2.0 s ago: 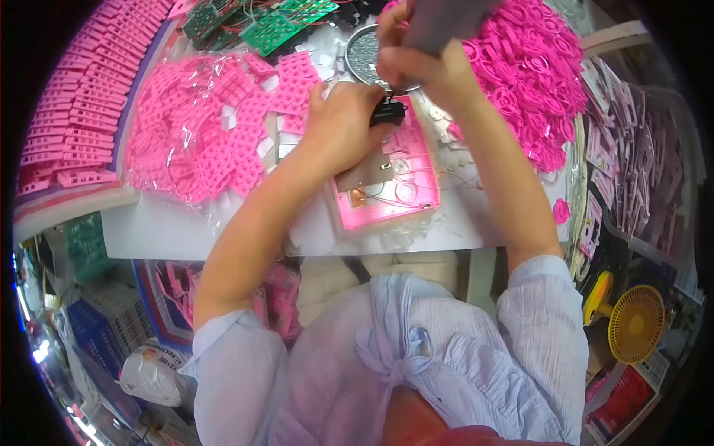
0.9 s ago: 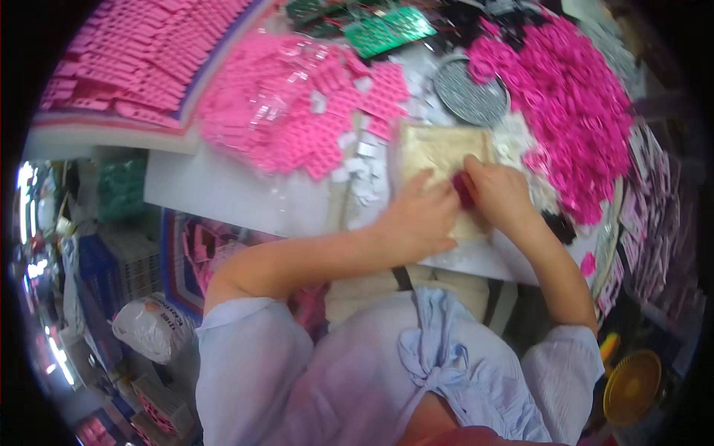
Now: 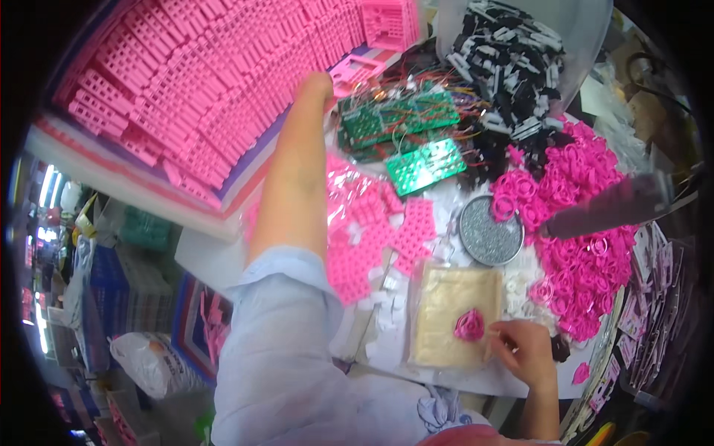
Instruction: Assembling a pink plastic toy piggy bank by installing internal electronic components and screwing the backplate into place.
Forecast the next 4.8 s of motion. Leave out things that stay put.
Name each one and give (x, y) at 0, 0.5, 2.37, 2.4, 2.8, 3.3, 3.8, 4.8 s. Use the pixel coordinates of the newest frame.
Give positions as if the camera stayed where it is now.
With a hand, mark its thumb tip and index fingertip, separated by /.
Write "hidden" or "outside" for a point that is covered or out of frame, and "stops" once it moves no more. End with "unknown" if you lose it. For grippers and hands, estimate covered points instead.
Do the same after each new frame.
pink piggy bank panel: (357, 70) (330, 41) (431, 282) (439, 282) (491, 312) (462, 316) (459, 320) (460, 303)
printed cartoon faceplate: hidden hidden (655, 291) (639, 294) (474, 329) (453, 323) (452, 329) (452, 312)
left hand: (327, 87)/(323, 87) (308, 82)/(312, 65) (398, 311)/(408, 288) (405, 313)/(415, 289) (440, 326)/(456, 308) (448, 335)/(406, 261) (450, 341)/(413, 274) (409, 299)/(411, 307)
right hand: (491, 342)/(496, 330) (483, 346)/(486, 336) (650, 314)/(654, 298) (638, 320)/(642, 300) (541, 353)/(553, 318) (478, 353)/(494, 307) (467, 365)/(481, 315) (476, 360)/(477, 331)

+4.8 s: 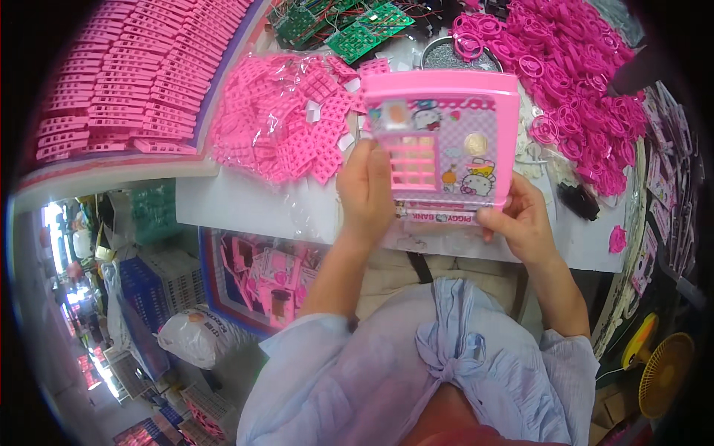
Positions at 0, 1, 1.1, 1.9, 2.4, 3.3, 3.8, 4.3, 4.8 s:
gray electric screwdriver: (638, 70) (638, 70) (638, 70) (638, 70) hidden hidden hidden (547, 67) (636, 203)
pink piggy bank panel: (441, 145) (447, 163) stops
small white plastic disc: hidden hidden hidden (484, 235) (472, 184) (469, 177) (468, 173) (468, 173) hidden
left hand: (374, 149)/(385, 162) (440, 222)/(449, 195) (440, 222)/(447, 195) (477, 239)/(480, 245) (459, 212)/(463, 191) (448, 201)/(454, 177) (456, 65)/(451, 63) (464, 58)/(452, 59) (480, 199)/(481, 193)
right hand: (481, 212)/(475, 177) (495, 153)/(491, 121) (534, 147)/(531, 131) (490, 248)/(489, 238) (482, 178)/(481, 166) (474, 170)/(478, 154) unknown

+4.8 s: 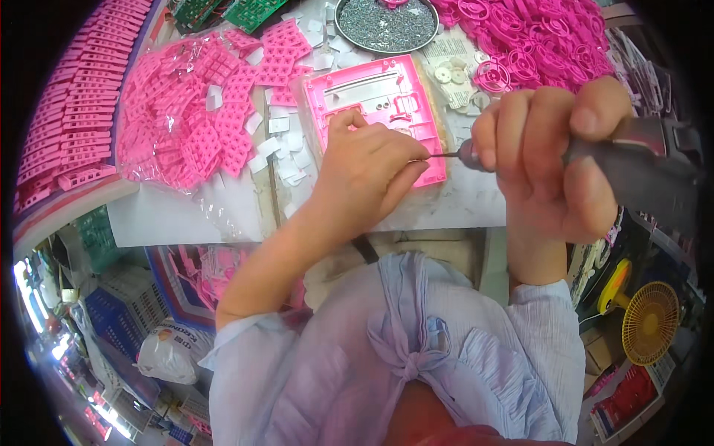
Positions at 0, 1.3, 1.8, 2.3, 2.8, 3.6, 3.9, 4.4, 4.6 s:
gray electric screwdriver: (619, 167) (601, 140) (599, 123) (559, 95) (504, 100) hidden hidden hidden hidden
small white plastic disc: hidden hidden (407, 131) (403, 133) (400, 136) (394, 142) hidden hidden hidden
pink button keypad: hidden hidden hidden hidden hidden (314, 103) (355, 164) (358, 128) (350, 125)
left hand: (419, 167)/(419, 160) (374, 159)/(399, 140) (381, 181)/(400, 143) (376, 168)/(400, 144) (381, 173)/(391, 158) (267, 97)/(294, 101) (310, 151)/(350, 152) (311, 178)/(312, 158) (297, 180)/(298, 161)
right hand: (585, 179)/(587, 109) (559, 159)/(546, 93) (561, 153)/(539, 87) (492, 114)/(481, 62) (395, 118)/(410, 101) (475, 125)/(514, 83) (390, 161)/(375, 142) (357, 116)/(352, 101) (363, 118)/(355, 96)

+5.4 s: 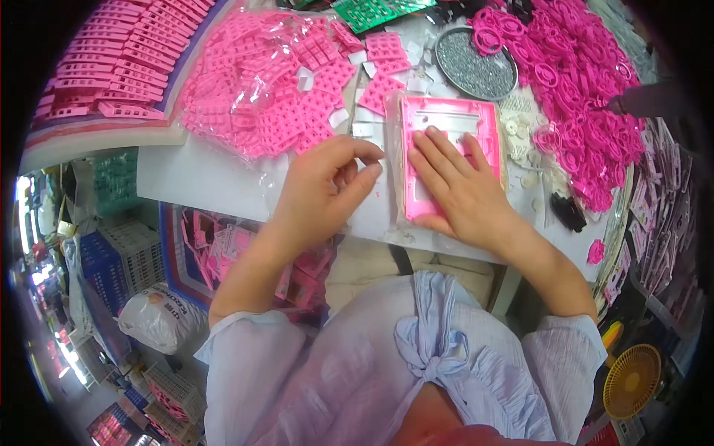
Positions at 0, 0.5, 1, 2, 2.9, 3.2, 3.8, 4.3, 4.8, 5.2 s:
green and brown wired circuit board: (382, 10) (389, 3) (397, 27) (425, 144) (391, 154) (401, 157) (427, 253) (454, 206) (436, 153) (434, 151)
left hand: (369, 169)/(372, 158) (375, 4)/(339, 5) outside (377, 190)/(378, 149) (364, 164)/(380, 132) (372, 164)/(397, 133) (407, 252)/(429, 244) (422, 252)/(431, 219) (397, 249)/(402, 210) (424, 214)/(424, 173)
right hand: (417, 219)/(417, 152) (416, 230)/(415, 150) (423, 220)/(422, 146) (468, 135)/(452, 134) (492, 166)/(483, 147) (446, 196)/(436, 153) (572, 276)/(569, 229) (460, 209)/(444, 171) (434, 149)/(423, 121) (443, 132)/(440, 101)

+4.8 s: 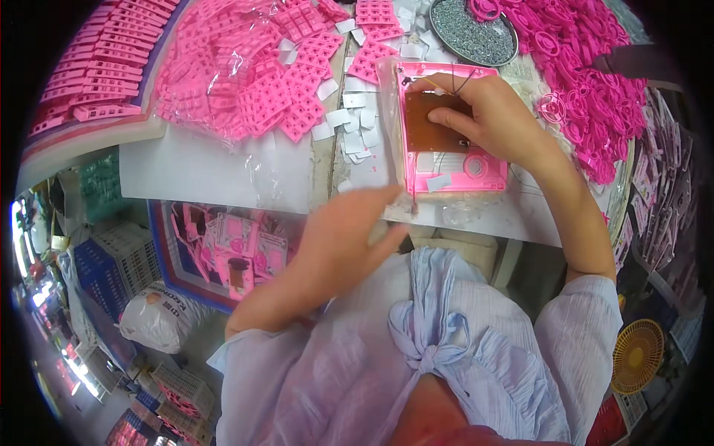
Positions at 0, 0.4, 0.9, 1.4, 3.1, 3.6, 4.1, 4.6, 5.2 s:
gray electric screwdriver: (638, 61) (638, 61) (638, 61) (626, 31) (666, 142) (637, 112) (584, 72) (622, 121) (599, 138)
left hand: (399, 227)/(402, 185) (426, 188)/(425, 143) (430, 198)/(425, 145) (463, 37)/(457, 30) (489, 21)/(472, 16) (461, 78)/(442, 79) (431, 153)/(429, 148) (440, 140)/(434, 138) (416, 139)/(416, 133)
right hand: (434, 118)/(419, 88) (442, 100)/(438, 66) (458, 151)/(444, 116) unknown

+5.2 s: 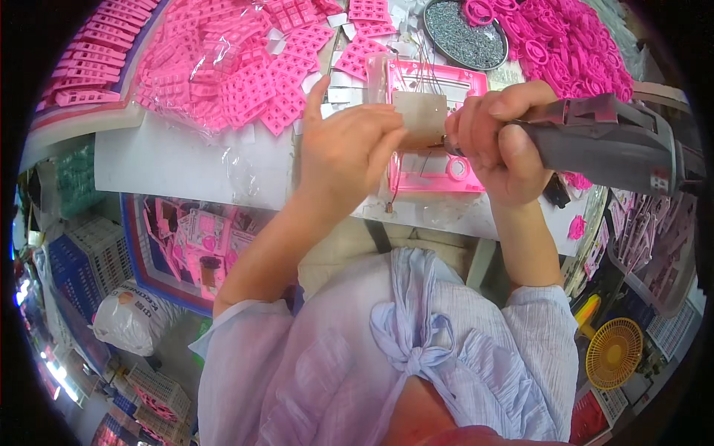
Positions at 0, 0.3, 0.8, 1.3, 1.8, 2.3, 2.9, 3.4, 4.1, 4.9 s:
gray electric screwdriver: (586, 145) (618, 177) (621, 169) (579, 152) (603, 164) (555, 75) (548, 44) (627, 74) stops
left hand: (400, 138)/(401, 132) (415, 156)/(416, 148) (419, 163)/(419, 158) (385, 152)/(369, 157) (411, 159)/(406, 156) (398, 173)/(395, 162) (420, 185)/(419, 178) (405, 151)/(408, 135) (403, 149)/(400, 138) (408, 157)/(408, 148)
right hand: (504, 132)/(503, 101) (577, 168)/(552, 119) (589, 170)/(559, 124) (457, 142)/(462, 121) (530, 166)/(508, 111) (443, 65)/(437, 52) (460, 50)/(463, 10) (425, 147)/(411, 119) (439, 142)/(432, 117) (433, 149)/(433, 143)

